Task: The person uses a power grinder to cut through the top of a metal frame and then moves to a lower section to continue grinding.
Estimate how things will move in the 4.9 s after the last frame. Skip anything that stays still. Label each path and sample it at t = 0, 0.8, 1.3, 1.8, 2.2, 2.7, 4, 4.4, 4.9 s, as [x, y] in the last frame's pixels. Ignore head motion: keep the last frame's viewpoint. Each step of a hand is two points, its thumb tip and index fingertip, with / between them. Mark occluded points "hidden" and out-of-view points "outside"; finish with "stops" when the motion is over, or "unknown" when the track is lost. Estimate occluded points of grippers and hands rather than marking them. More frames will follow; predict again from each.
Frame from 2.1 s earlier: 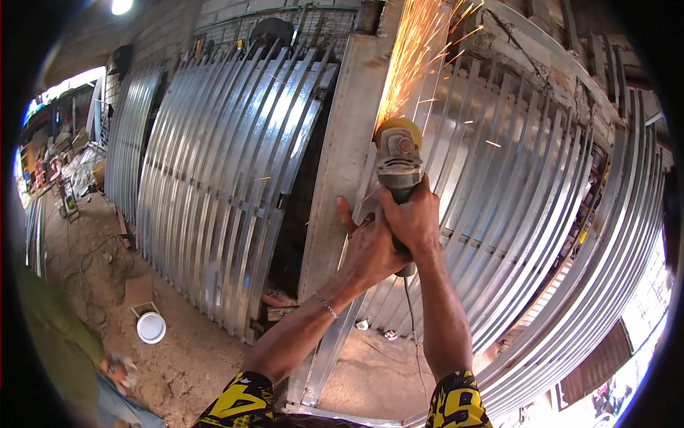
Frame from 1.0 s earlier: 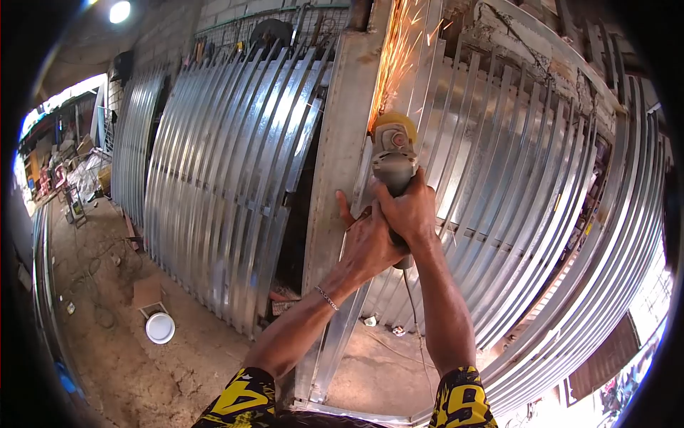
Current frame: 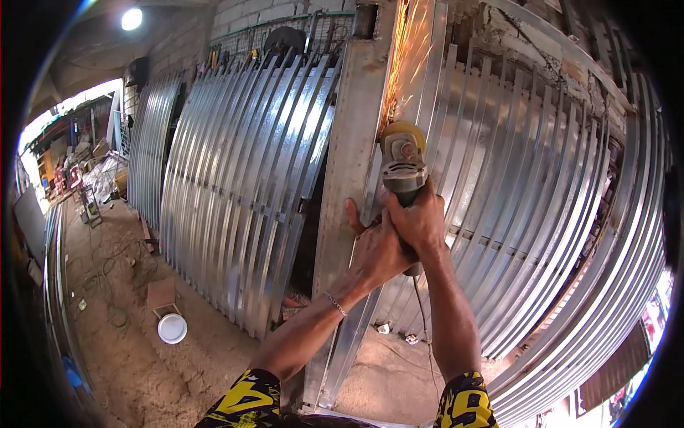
gray angle grinder with yellow disc: [405, 181] [404, 181] [403, 183] [403, 184] [401, 183] [402, 182] [405, 175] [402, 177] [430, 211]
left hand: [422, 252]/[395, 209] [417, 249]/[387, 198] [418, 253]/[390, 206] [418, 253]/[389, 202] [420, 252]/[390, 205] [423, 253]/[392, 203] [420, 248]/[390, 198] [423, 246]/[392, 193] [422, 281]/[399, 223]
right hand: [387, 192]/[417, 185] [386, 191]/[410, 183] [385, 193]/[413, 186] [383, 194]/[412, 187] [383, 195]/[413, 187] [384, 194]/[413, 185] [385, 186]/[413, 178] [383, 186]/[413, 181] [403, 217]/[433, 203]

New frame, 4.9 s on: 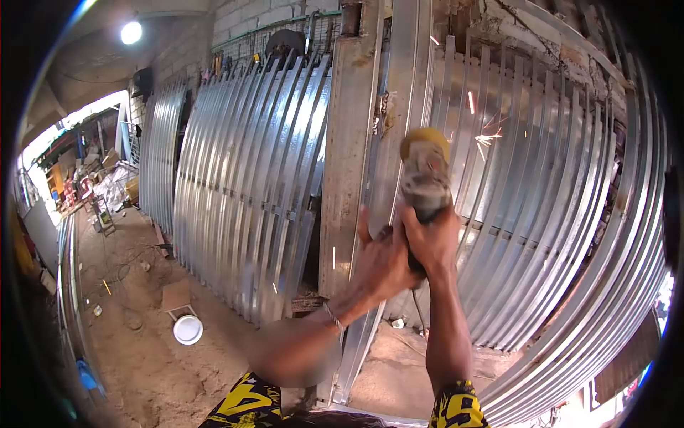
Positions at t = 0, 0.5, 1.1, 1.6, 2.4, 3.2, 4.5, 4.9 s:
gray angle grinder with yellow disc: [427, 198] [440, 322] [423, 205] [406, 154] stops
left hand: [423, 268]/[398, 211] [405, 382]/[401, 331] [423, 279]/[404, 214] [426, 235]/[403, 187] [442, 226]/[411, 180] [439, 228]/[409, 181] [438, 228]/[410, 188] [440, 231]/[408, 183]
right hand: [400, 205]/[431, 190] [422, 327]/[425, 321] [405, 213]/[430, 199] [389, 168]/[417, 158] stops

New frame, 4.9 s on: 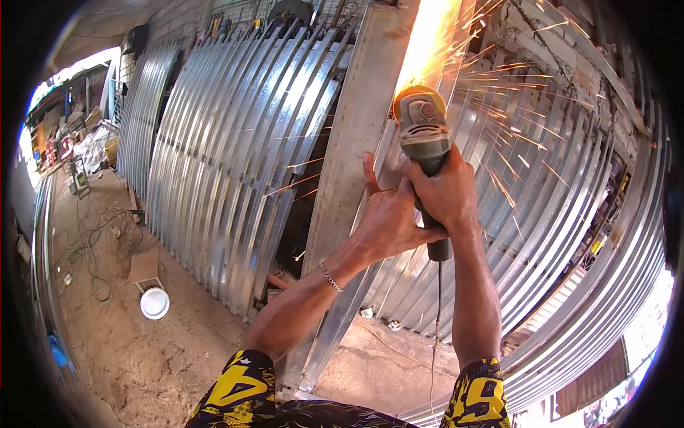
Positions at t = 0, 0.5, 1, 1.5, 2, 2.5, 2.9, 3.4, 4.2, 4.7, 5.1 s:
left hand: [446, 238]/[417, 178] [443, 239]/[422, 180] [442, 238]/[422, 193] [440, 234]/[418, 188] [441, 237]/[421, 178] [436, 239]/[417, 179] [437, 238]/[411, 181] [435, 234]/[417, 203] [430, 241]/[416, 191] [430, 240]/[413, 187] [426, 248]/[408, 187]
right hand: [407, 162]/[434, 154] [405, 165]/[434, 156] [406, 161]/[433, 154] [406, 155]/[431, 150] [403, 161]/[434, 154] [403, 165]/[432, 156] [404, 160]/[428, 156] [401, 160]/[430, 154] [400, 164]/[429, 160] [401, 165]/[431, 161] [401, 171]/[431, 167]

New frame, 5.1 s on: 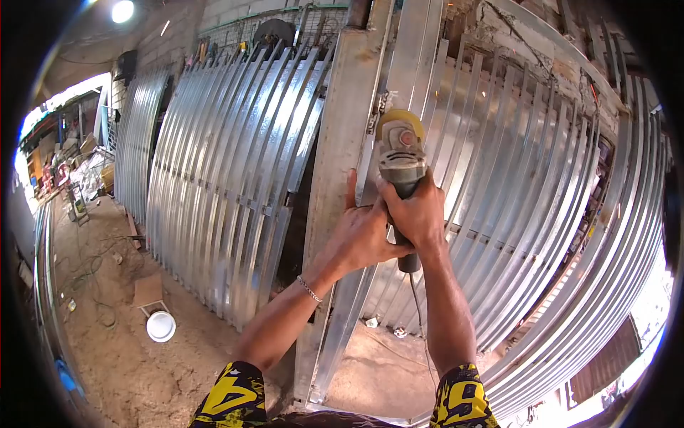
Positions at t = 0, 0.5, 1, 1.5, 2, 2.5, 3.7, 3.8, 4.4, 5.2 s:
gray angle grinder with yellow disc: [404, 171] [397, 171] [397, 180] [398, 199] [389, 174] [451, 287] [431, 362] [434, 364] [426, 360] [436, 328]
left hand: [413, 250]/[391, 196] [407, 246]/[387, 204] [411, 250]/[392, 204] [415, 277]/[400, 228] [418, 254]/[403, 210] [405, 319]/[407, 273] unknown
right hand: [382, 181]/[412, 175] [377, 182]/[407, 176] [382, 193]/[408, 182] [384, 210]/[410, 202] [375, 190]/[404, 180] [435, 293]/[439, 285] [422, 366]/[420, 368] [426, 367]/[424, 370] [418, 364]/[416, 363] [424, 336]/[425, 333]

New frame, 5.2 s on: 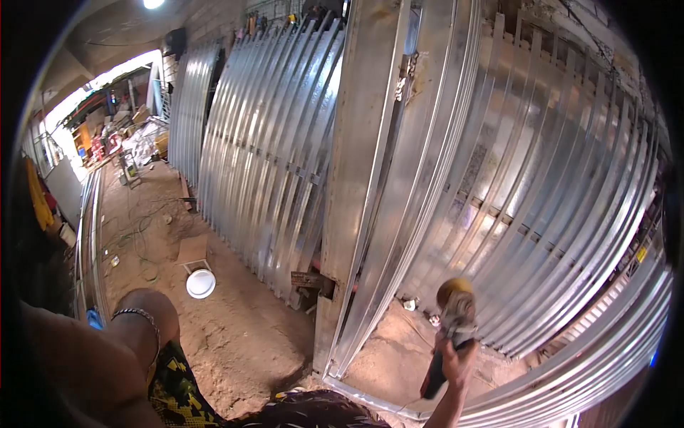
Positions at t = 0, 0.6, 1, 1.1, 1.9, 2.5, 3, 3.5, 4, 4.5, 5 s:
gray angle grinder with yellow disc: [457, 330] [497, 183] [464, 91] [461, 87] [456, 81] [454, 84] [457, 79] [452, 95] [457, 99] [451, 105] [441, 122]
right hand: [442, 335]/[445, 331] [459, 193]/[490, 179] [436, 104]/[476, 102] [434, 101]/[475, 97] [432, 97]/[473, 93] [428, 98]/[472, 94] [432, 96]/[475, 89] [431, 112]/[473, 101] [437, 119]/[476, 108] [431, 125]/[469, 112] [424, 141]/[460, 130]

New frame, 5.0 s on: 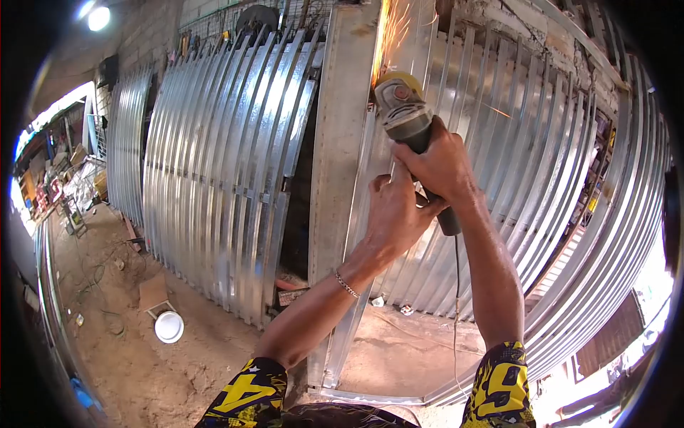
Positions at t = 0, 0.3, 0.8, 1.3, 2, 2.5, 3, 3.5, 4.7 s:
gray angle grinder with yellow disc: [409, 127] [404, 139] [402, 148] [401, 151] [403, 144] [404, 136] [404, 135] [403, 140] [410, 120]
left hand: [442, 204]/[415, 168] [436, 213]/[412, 176] [428, 221]/[401, 182] [429, 224]/[403, 183] [433, 212]/[405, 175] [434, 211]/[402, 168] [432, 210]/[398, 162] [433, 213]/[402, 175] [440, 192]/[407, 150]
right hand: [397, 146]/[424, 132] [393, 159]/[421, 145] [388, 166]/[415, 151] [387, 168]/[412, 155] [390, 160]/[416, 144] [389, 157]/[411, 142] [390, 154]/[413, 140] [391, 157]/[416, 145] [396, 133]/[419, 123]

